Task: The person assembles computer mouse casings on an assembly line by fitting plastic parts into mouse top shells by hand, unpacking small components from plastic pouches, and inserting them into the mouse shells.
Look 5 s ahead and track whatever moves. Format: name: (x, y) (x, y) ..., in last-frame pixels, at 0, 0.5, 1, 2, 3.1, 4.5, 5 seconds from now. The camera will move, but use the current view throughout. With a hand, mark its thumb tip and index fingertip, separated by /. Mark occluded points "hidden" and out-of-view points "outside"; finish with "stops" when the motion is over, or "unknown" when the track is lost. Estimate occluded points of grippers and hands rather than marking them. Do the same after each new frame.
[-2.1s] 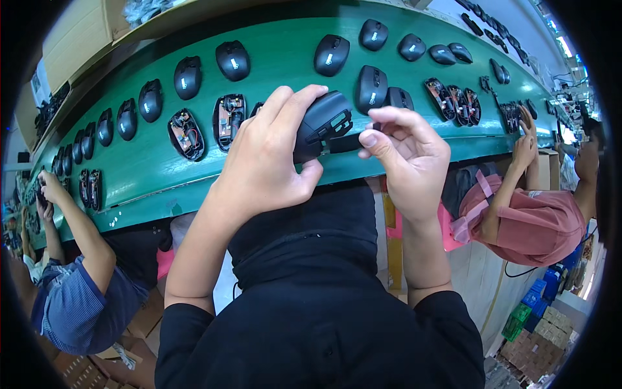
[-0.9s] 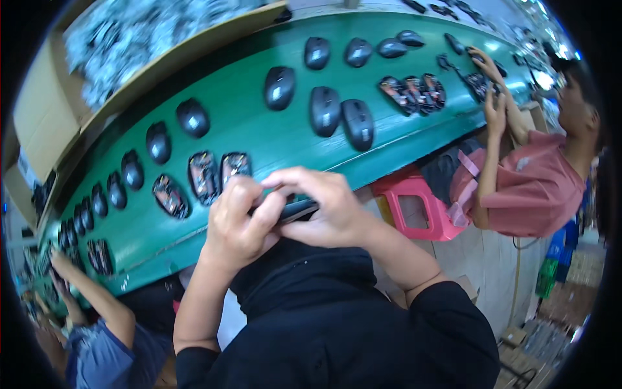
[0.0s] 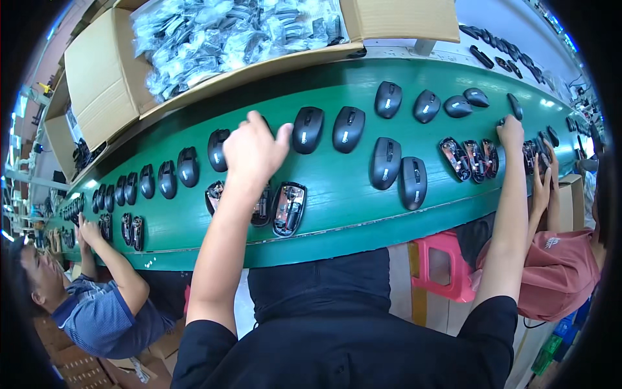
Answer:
black mouse top shell: (260, 128) (277, 144) (285, 179) (288, 197) (301, 222) (290, 125) (290, 125)
black mouse top shell: (219, 150) (219, 150) (219, 150) (219, 150) (219, 150) (257, 123) (238, 134)
black plastic insert strip: (502, 123) (376, 153) (283, 201) (285, 217) (290, 242) hidden hidden
black plastic insert strip: hidden hidden hidden hidden hidden (500, 122) (454, 114)
left hand: (288, 127)/(253, 125) (278, 166)/(254, 128) (285, 213)/(262, 167) (271, 230)/(259, 188) (280, 238)/(277, 211) (267, 125)/(245, 117) (250, 132)/(221, 133)
right hand: (504, 124)/(507, 122) (381, 161)/(388, 124) (295, 204)/(292, 173) (297, 206)/(300, 190) (276, 261)/(275, 222) (494, 120)/(502, 118) (521, 114)/(526, 115)

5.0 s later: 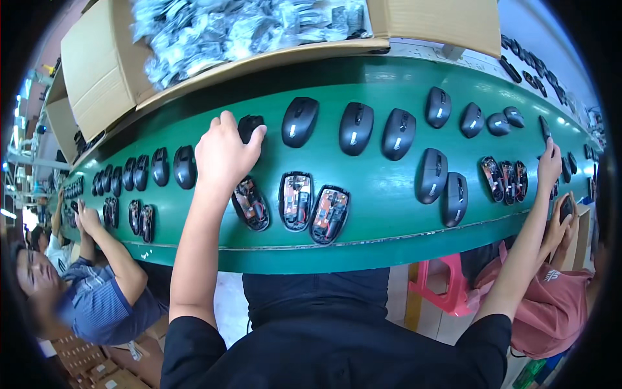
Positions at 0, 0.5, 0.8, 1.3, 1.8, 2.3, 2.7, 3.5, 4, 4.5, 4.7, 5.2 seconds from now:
black mouse top shell: (250, 129) (232, 119) (191, 121) (195, 144) (195, 150) (193, 156) (185, 171) (215, 199) (216, 207) (206, 186) (211, 190) (221, 241)
black plastic insert strip: (482, 130) (351, 117) (256, 108) (206, 132) (214, 143) (210, 153) (212, 167) (223, 204) (229, 210) (228, 188) (229, 193) (222, 236)
black plastic insert strip: hidden (331, 130) (242, 97) hidden hidden hidden hidden (245, 126) stops
left hand: (263, 129)/(231, 127) (244, 124)/(217, 119) (208, 123)/(181, 119) (218, 151)/(187, 134) (224, 160)/(193, 139) (220, 165)/(193, 142) (218, 175)/(190, 138) (228, 203)/(207, 173) (238, 206)/(209, 182) (225, 206)/(219, 168) (224, 212)/(220, 174) (228, 240)/(213, 249)
right hand: (546, 138)/(549, 139) (352, 94)/(342, 104) (243, 91)/(247, 103) (205, 138)/(208, 130) (210, 157)/(228, 150) (210, 148)/(218, 137) (211, 150)/(222, 145) (203, 216)/(206, 177) (215, 219)/(217, 189) (226, 190)/(228, 166) (225, 200)/(223, 188) (222, 246)/(211, 230)

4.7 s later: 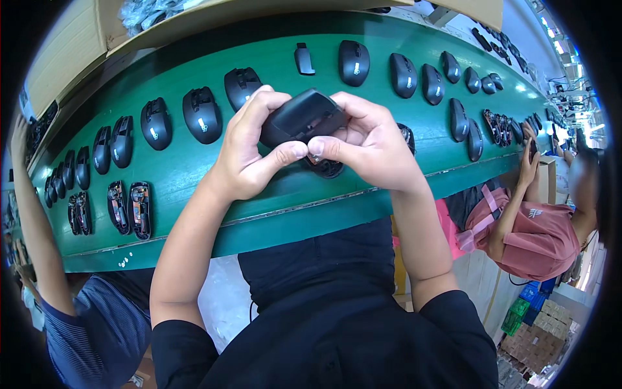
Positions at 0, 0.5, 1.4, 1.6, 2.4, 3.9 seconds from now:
black mouse top shell: (302, 119) (321, 188) (328, 125) (323, 31) (259, 53) (259, 53)
black mouse top shell: (243, 88) (243, 88) (243, 88) (243, 88) (270, 117) (220, 115)
black plastic insert strip: (316, 126) (326, 179) hidden hidden hidden hidden
black plastic insert strip: (304, 58) (304, 58) (304, 58) (304, 58) (302, 49) (232, 115)
left hand: (305, 153)/(291, 106) (310, 191)/(314, 202) (312, 169)/(284, 103) (286, 115)/(265, 80) (284, 127)/(270, 94) (256, 125)/(197, 92)
right hand: (317, 133)/(305, 121) (331, 193)/(336, 166) (322, 144)/(332, 101) (331, 39)/(332, 13) (310, 59)/(312, 44) (279, 81)/(253, 88)

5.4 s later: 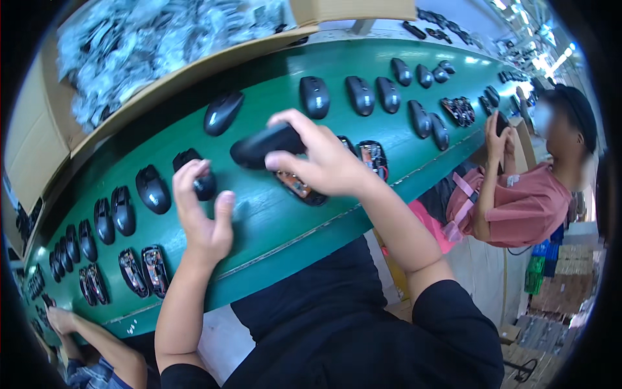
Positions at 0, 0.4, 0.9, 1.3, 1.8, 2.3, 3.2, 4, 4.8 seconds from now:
black mouse top shell: (267, 147) (282, 120) stops
black mouse top shell: (195, 173) hidden hidden hidden (206, 159) (232, 167) (233, 162) (219, 164) (210, 164)
black mouse top shell: (439, 131) (439, 131) (430, 117) (435, 102) (432, 98) hidden hidden hidden (437, 102)
clear plastic pouch: hidden hidden hidden hidden hidden hidden (248, 30) (272, 15) (235, 231)
left hand: (224, 189)/(209, 168) (221, 190)/(215, 202) (241, 192)/(226, 207) (245, 184)/(234, 194) (225, 172)/(210, 157) (246, 180)/(224, 155) (249, 184)/(226, 154) (238, 177)/(211, 156) (225, 216)/(221, 215)
right hand: (270, 162)/(273, 132) (294, 112)/(306, 91) (401, 116)/(421, 107) (404, 105)/(425, 96) (412, 106)/(417, 108) (418, 98)/(425, 106) (242, 45)/(259, 25) (264, 33)/(270, 12) (263, 196)/(269, 166)

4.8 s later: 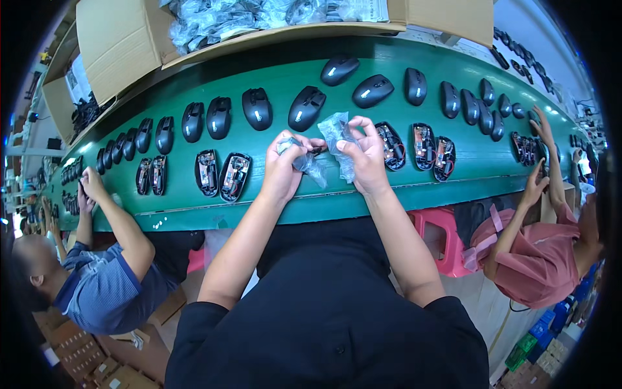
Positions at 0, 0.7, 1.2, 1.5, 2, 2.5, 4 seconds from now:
clear plastic pouch: (305, 161) (274, 157) (269, 165) (274, 165) (259, 170) (236, 130) (248, 152)
clear plastic pouch: (338, 141) (334, 150) (309, 157) (310, 171) (307, 181) (274, 144) (317, 160)
left hand: (302, 148)/(299, 145) (281, 151)/(278, 144) (304, 161)/(293, 151) (304, 166)/(291, 149) (281, 173)/(284, 162) (256, 124)/(252, 125) (225, 83)/(234, 106)
right hand: (338, 142)/(349, 122) (338, 138)/(341, 133) (310, 147)/(312, 138) (306, 151)/(312, 133) (292, 175)/(300, 139) (314, 151)/(326, 123) (317, 127)/(306, 142)

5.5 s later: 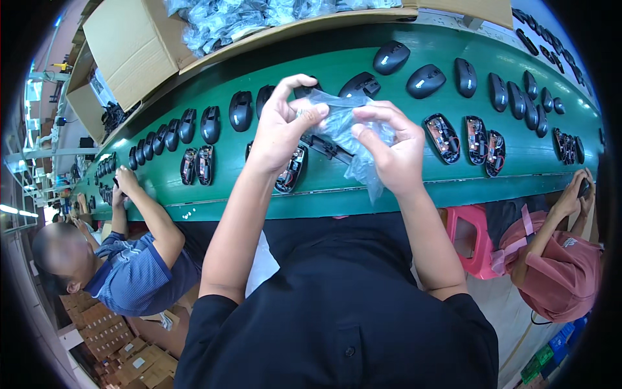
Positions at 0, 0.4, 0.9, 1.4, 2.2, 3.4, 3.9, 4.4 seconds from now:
black mouse top shell: (359, 89) (359, 89) (359, 89) (359, 89) (359, 89) (361, 91) (353, 101) (331, 157)
black plastic insert strip: hidden hidden hidden hidden (324, 121) (409, 102) (368, 108) (326, 181)
clear plastic pouch: (332, 115) (324, 123) (327, 106) (356, 140) (294, 229) hidden hidden hidden
clear plastic pouch: (365, 171) (376, 179) (392, 184) (381, 171) hidden hidden hidden hidden
left hand: (327, 112)/(319, 84) (292, 103)/(304, 98) (312, 96)/(329, 84) (349, 167)/(369, 124) (292, 201)/(308, 208) (362, 112)/(340, 91) (351, 127)/(337, 94) (316, 181)/(306, 140)
right hand: (360, 127)/(353, 115) (369, 143)/(354, 119) (387, 151)/(383, 143) (411, 129)/(393, 111) (292, 209)/(290, 185) (413, 107)/(418, 103) (382, 103)/(386, 99) (338, 186)/(337, 162)

